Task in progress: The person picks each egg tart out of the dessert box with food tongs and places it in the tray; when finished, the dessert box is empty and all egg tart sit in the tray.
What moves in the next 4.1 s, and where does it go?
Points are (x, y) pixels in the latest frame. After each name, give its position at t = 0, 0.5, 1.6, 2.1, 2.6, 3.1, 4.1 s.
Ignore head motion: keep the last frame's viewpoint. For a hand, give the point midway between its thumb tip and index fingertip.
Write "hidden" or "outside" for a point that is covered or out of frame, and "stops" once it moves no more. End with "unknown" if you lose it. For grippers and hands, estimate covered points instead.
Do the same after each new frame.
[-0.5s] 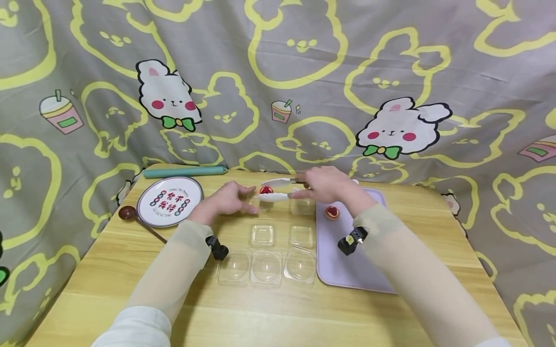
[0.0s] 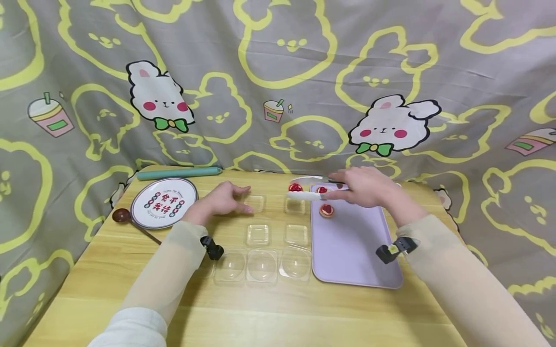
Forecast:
white-tipped metal food tongs: (323, 187) (353, 194) (387, 215) (388, 216) (407, 209) (416, 218) (416, 221)
egg tart with red topping: (295, 189) (323, 194) (357, 213) stops
right hand: (327, 188) (359, 194) (395, 216) (395, 217) (416, 214) (429, 226) (427, 232)

